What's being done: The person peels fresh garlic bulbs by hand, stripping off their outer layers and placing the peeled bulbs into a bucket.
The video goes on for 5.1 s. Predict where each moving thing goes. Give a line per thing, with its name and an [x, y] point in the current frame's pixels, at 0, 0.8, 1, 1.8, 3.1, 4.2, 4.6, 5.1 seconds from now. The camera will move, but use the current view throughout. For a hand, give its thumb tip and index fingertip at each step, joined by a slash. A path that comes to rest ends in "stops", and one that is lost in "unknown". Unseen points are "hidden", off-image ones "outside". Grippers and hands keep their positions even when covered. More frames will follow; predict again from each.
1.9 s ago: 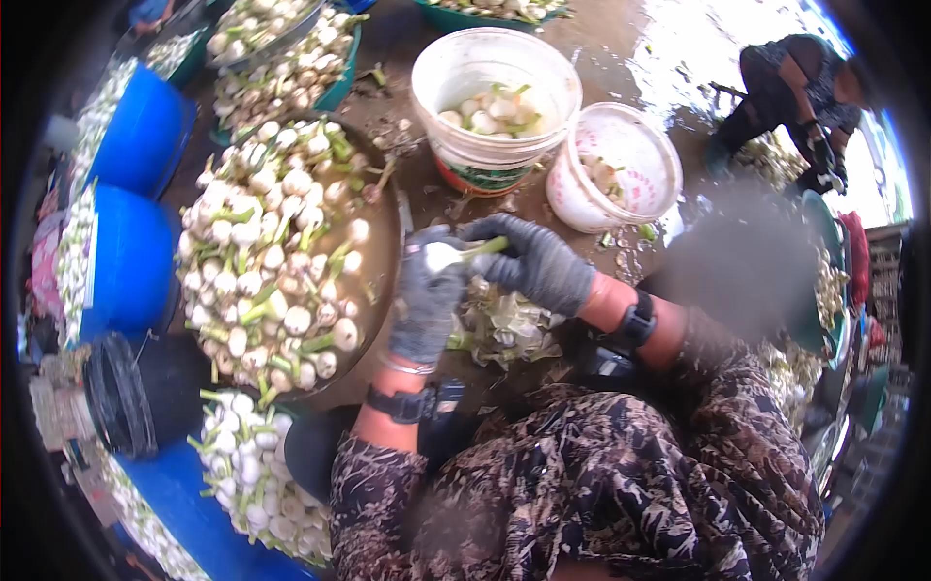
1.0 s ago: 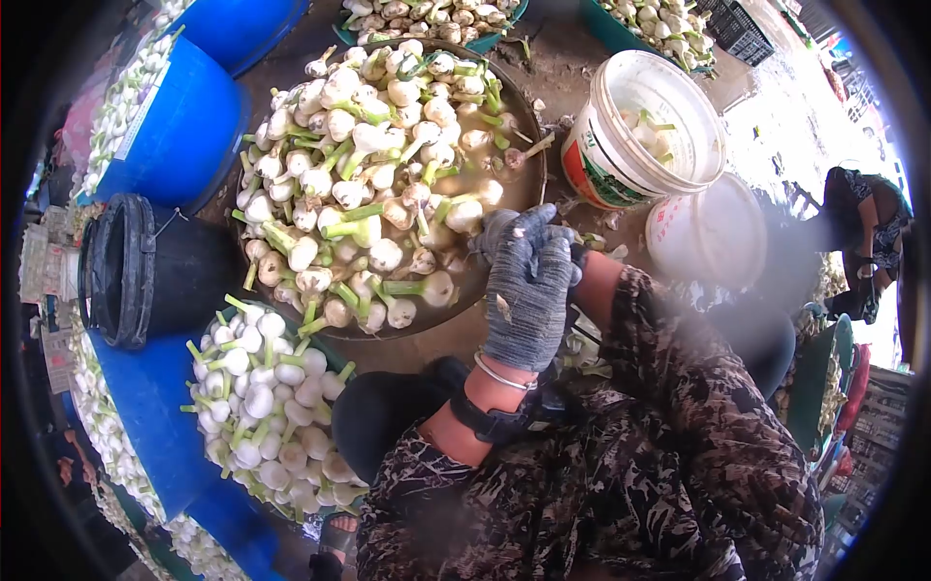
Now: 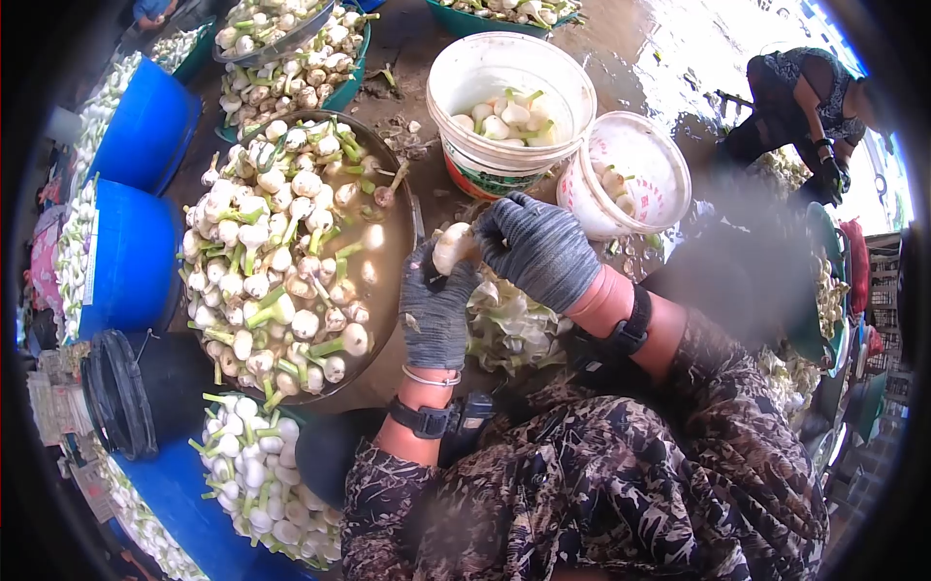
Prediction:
garlic bulb with green stalk: [454, 247] [447, 253] [453, 262] [466, 280] [426, 265] hidden hidden hidden
garlic bulb with green stalk: [372, 235] [372, 235] [372, 235] [372, 235] [372, 235] [407, 231] [421, 229] [448, 239]
left hand: [465, 260]/[451, 237] [457, 270]/[432, 241] [442, 280]/[441, 242] [490, 308]/[471, 242] [393, 260]/[429, 244] [365, 287]/[373, 264] [375, 260]/[392, 236] [455, 257]/[428, 236]
right hand: [489, 234]/[495, 229] [478, 241]/[490, 233] [513, 193]/[520, 190] [486, 261]/[494, 258] [507, 279]/[525, 266] [353, 266]/[358, 244] [408, 187]/[405, 202] [492, 231]/[498, 227]

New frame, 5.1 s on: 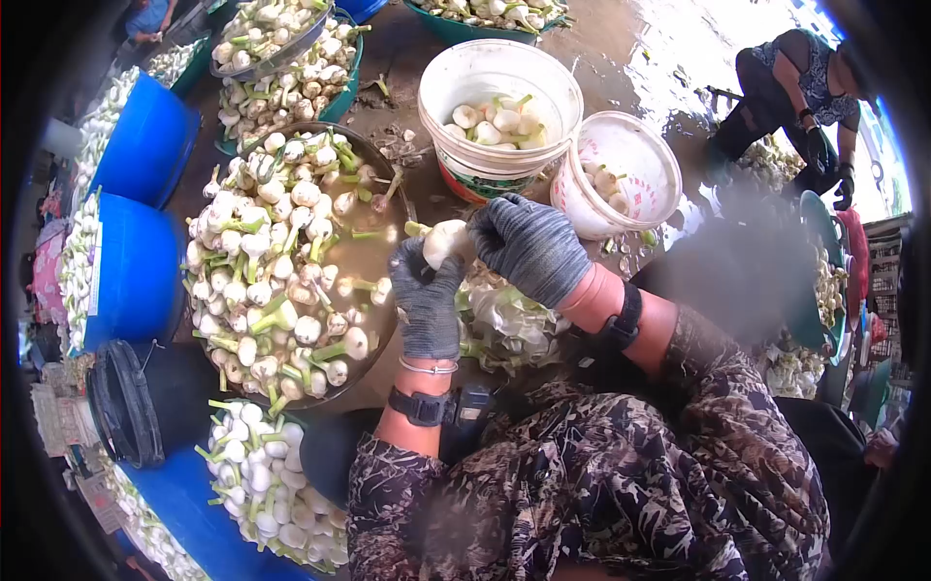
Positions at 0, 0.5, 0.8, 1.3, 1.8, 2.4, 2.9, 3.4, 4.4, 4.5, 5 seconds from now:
garlic bulb with green stalk: [444, 243] [437, 261] [457, 268] [473, 279] [410, 271] hidden hidden hidden hidden hidden hidden
garlic bulb with green stalk: [388, 234] [388, 234] [388, 234] [388, 234] [388, 234] [397, 240] [406, 245] [444, 246] [444, 268] [451, 272] [465, 285]
left hand: [449, 258]/[422, 238] [407, 268]/[428, 240] [475, 285]/[458, 244] [483, 299]/[461, 243] [391, 256]/[415, 252] [397, 276]/[402, 258] [409, 262]/[391, 241] [453, 253]/[436, 232] [429, 277]/[438, 239] [437, 269]/[458, 237] [484, 305]/[471, 252]
right hand: [482, 231]/[487, 227] [486, 225]/[481, 206] [479, 253]/[484, 244] [486, 238]/[491, 237] [472, 265]/[480, 230] [385, 251]/[367, 235] [394, 231]/[411, 250] [478, 239]/[480, 233] [482, 234]/[478, 218] [481, 267]/[473, 251] [478, 270]/[482, 260]

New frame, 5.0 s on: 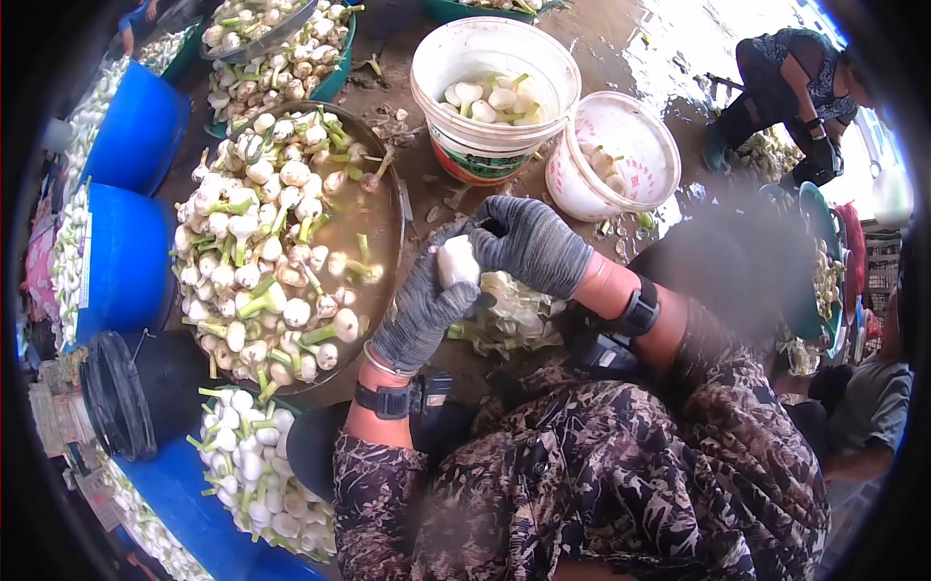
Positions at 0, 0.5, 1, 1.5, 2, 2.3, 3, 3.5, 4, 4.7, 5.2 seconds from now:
garlic bulb with green stalk: [457, 263] [453, 251] [421, 240] hidden hidden hidden hidden hidden hidden hidden hidden
garlic bulb with green stalk: hidden hidden hidden hidden [336, 246] [408, 232] [438, 228] [430, 247] [451, 263] [466, 267] [453, 249]
left hand: [477, 283]/[463, 229] [474, 269]/[459, 237] [420, 242]/[412, 210] [439, 258]/[433, 224] [353, 256]/[369, 244] [379, 241]/[412, 224] [447, 237]/[433, 220] [415, 254]/[425, 210] [475, 280]/[467, 222] [493, 305]/[478, 223] [477, 265]/[468, 229]
right hand: [471, 247]/[475, 236] [474, 247]/[490, 237] [505, 256]/[498, 210] [497, 152]/[503, 132] [365, 254]/[367, 236] [435, 227]/[426, 211] [476, 202]/[482, 197] [471, 218]/[462, 201] [474, 249]/[478, 235] [473, 233]/[480, 221] [483, 235]/[492, 236]

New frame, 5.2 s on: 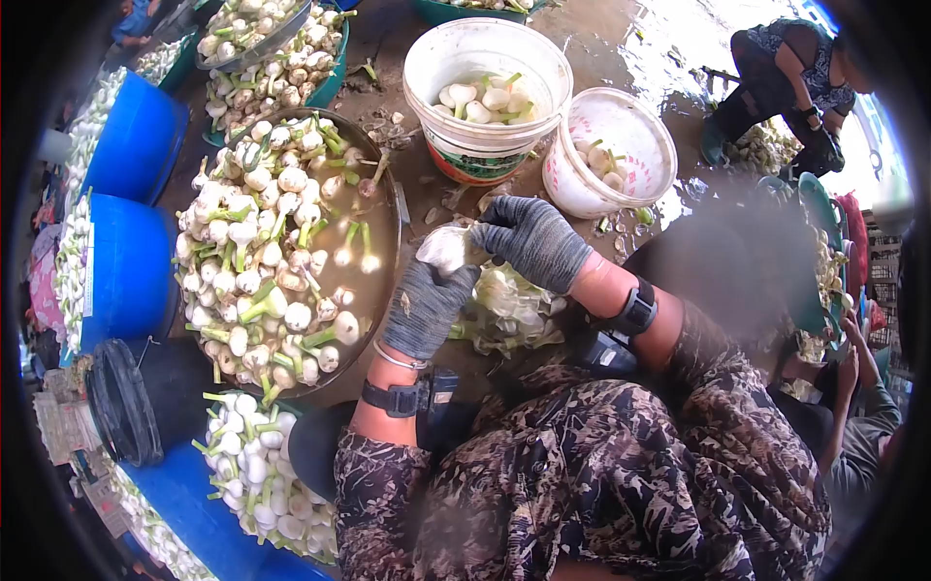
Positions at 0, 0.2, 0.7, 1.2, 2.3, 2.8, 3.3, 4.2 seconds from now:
garlic bulb with green stalk: [370, 261] [370, 261] [370, 261] [370, 261] hidden [435, 232] [444, 235] [421, 233]
left hand: [470, 265]/[461, 230] [466, 269]/[460, 227] [452, 280]/[464, 226] [445, 259]/[434, 215] [332, 273]/[317, 259] [426, 241]/[422, 221] [438, 245]/[427, 220] [431, 260]/[428, 227]
right hand: [475, 235]/[485, 235] [471, 229]/[477, 240] [524, 203]/[544, 175] [493, 198]/[503, 198] [351, 263]/[355, 235] [442, 249]/[437, 206] [474, 197]/[479, 195] [520, 165]/[514, 153]

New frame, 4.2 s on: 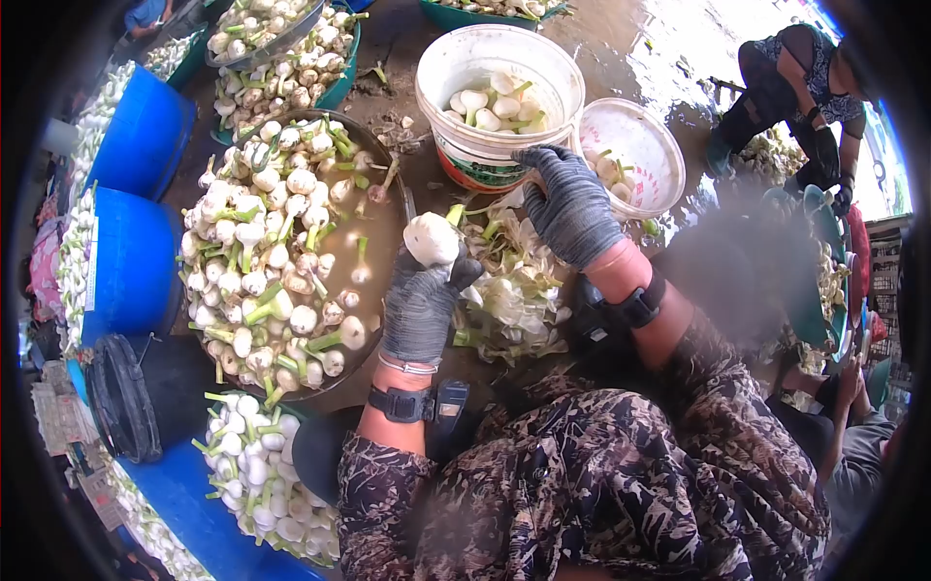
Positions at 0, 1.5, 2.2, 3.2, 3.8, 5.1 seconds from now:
garlic bulb with green stalk: [432, 240] [449, 264] [474, 282] [454, 262] [450, 245] [445, 253]
left hand: [444, 269]/[441, 235] [461, 275]/[453, 222] [495, 308]/[471, 232] [454, 270]/[451, 230] [453, 263]/[432, 220] [455, 263]/[435, 224]
right hand: [534, 175]/[529, 163] [497, 239]/[481, 218] [481, 259]/[487, 251] [466, 260]/[477, 280] [490, 242]/[492, 203] [473, 250]/[459, 198]

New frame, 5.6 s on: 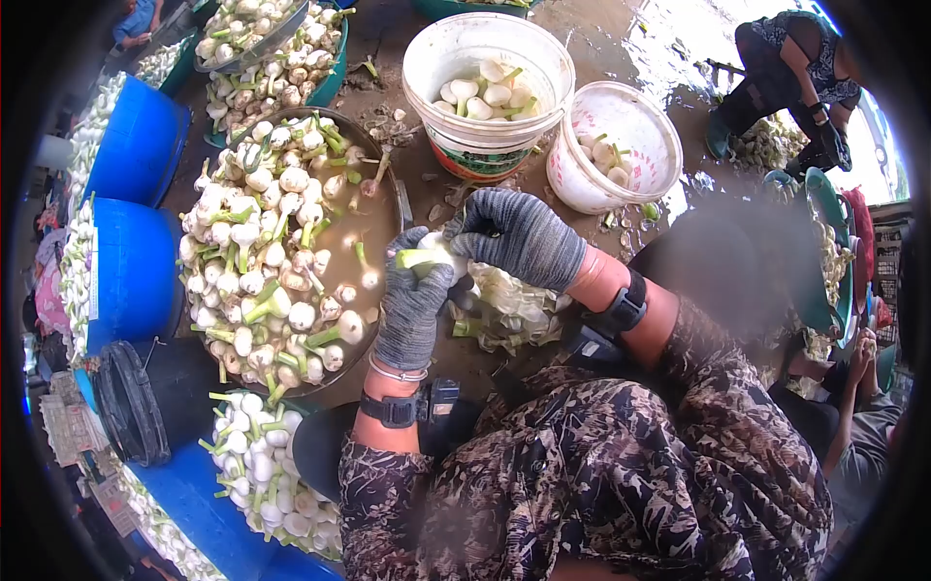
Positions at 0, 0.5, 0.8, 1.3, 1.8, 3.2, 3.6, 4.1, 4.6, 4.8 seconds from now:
garlic bulb with green stalk: [439, 257] [448, 258] [466, 265] [456, 253] [465, 98] hidden hidden hidden hidden hidden
garlic bulb with green stalk: [370, 277] [370, 277] [370, 277] [370, 277] [370, 277] [435, 223] [434, 230] [429, 230] [432, 232] [438, 234]
left hand: [447, 265]/[428, 228] [469, 274]/[442, 227] [476, 282]/[452, 225] [465, 276]/[442, 222] [431, 269]/[404, 228] [434, 236]/[422, 218] [435, 246]/[420, 226] [414, 244]/[420, 217] [431, 246]/[415, 224] [431, 251]/[420, 219]
right hand: [460, 257]/[461, 231] [468, 265]/[447, 244] [464, 242]/[457, 233] [484, 199]/[502, 160] [478, 81]/[445, 112] [469, 217]/[473, 206] [465, 211]/[473, 207] [466, 213]/[464, 196] [462, 225]/[470, 217] [478, 198]/[486, 194]

